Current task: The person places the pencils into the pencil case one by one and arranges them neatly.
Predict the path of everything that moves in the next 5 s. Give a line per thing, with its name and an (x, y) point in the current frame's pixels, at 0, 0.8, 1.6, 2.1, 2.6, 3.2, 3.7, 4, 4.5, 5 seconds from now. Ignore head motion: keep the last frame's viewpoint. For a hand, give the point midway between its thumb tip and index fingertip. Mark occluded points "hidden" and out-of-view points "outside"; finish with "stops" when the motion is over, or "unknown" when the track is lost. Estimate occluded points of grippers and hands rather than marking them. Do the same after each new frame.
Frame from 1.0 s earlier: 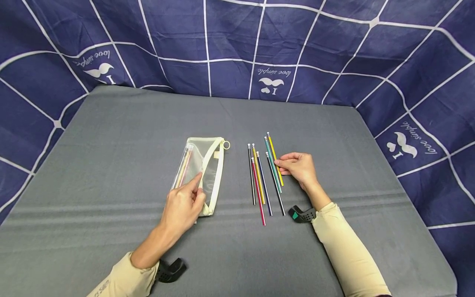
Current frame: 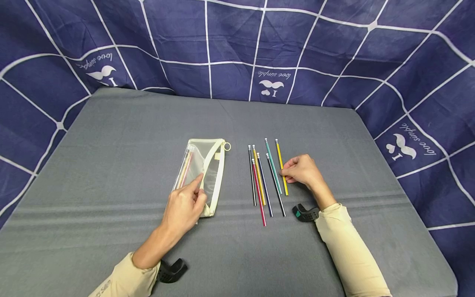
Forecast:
yellow pencil: (282, 167) (283, 162) (270, 160) (254, 167) (242, 176) (229, 183) (220, 178) (215, 178) hidden hidden
right hand: (281, 173) (281, 168) (268, 168) (253, 174) (241, 184) (226, 189) (216, 184) (211, 181) (206, 178) (208, 177)

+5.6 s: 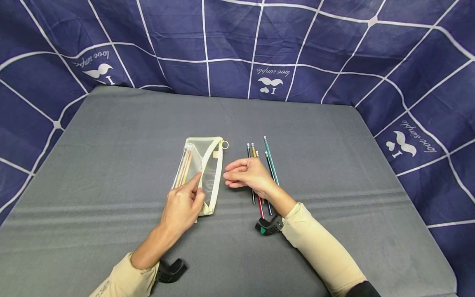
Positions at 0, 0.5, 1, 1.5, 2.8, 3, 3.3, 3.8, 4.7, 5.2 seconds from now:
teal pencil: (272, 163) (272, 163) (272, 163) (272, 163) (273, 166) (273, 166) (275, 167) (279, 170) (281, 170) (282, 165)
right hand: (222, 175) (235, 172) (250, 167) (265, 159) (272, 164) (273, 165) (275, 167) (277, 171) (279, 170) (281, 164)

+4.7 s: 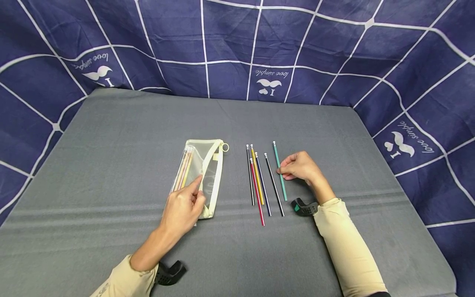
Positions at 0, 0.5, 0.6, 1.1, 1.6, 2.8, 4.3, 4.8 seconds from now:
teal pencil: (280, 171) (281, 165) (281, 165) (269, 166) (260, 172) (236, 182) (214, 181) hidden
right hand: (278, 171) (280, 165) (279, 165) (268, 167) (259, 172) (232, 182) (210, 176) (206, 172)

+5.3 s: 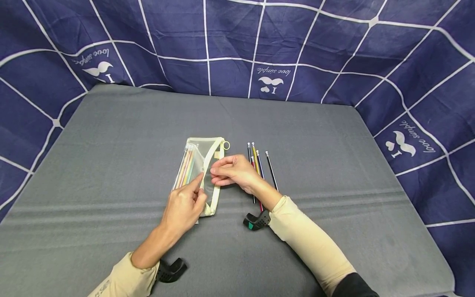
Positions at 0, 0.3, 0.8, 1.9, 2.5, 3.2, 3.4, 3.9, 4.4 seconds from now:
right hand: (208, 171) (215, 171) (229, 170) (266, 171) (273, 175) (272, 180) (273, 181) (275, 180) (277, 177)

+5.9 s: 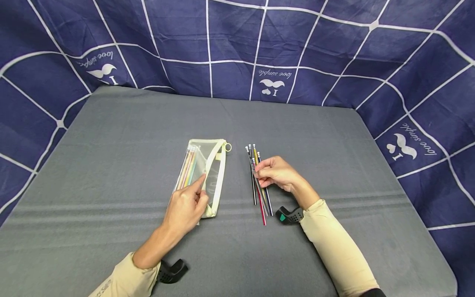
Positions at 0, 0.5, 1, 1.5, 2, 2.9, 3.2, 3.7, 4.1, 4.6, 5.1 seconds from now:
black pencil: (257, 181) (246, 181) (237, 182) (226, 178) (218, 179) hidden hidden hidden hidden hidden hidden
right hand: (253, 176) (241, 178) (231, 178) (222, 174) (214, 171) (209, 165) (210, 164) (223, 167) (235, 166) (250, 164) (259, 174)

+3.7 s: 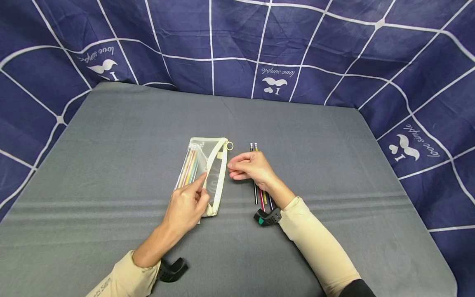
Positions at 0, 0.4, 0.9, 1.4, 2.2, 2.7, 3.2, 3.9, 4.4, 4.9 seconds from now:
dark blue pencil: (267, 183) (267, 183) (267, 183) (267, 183) (268, 183) (270, 184) (271, 182) (267, 181) (254, 182) (241, 185)
right hand: (225, 166) (236, 165) (252, 163) (261, 173) (264, 177) (265, 178) (267, 175) (262, 173) (250, 174) (236, 176)

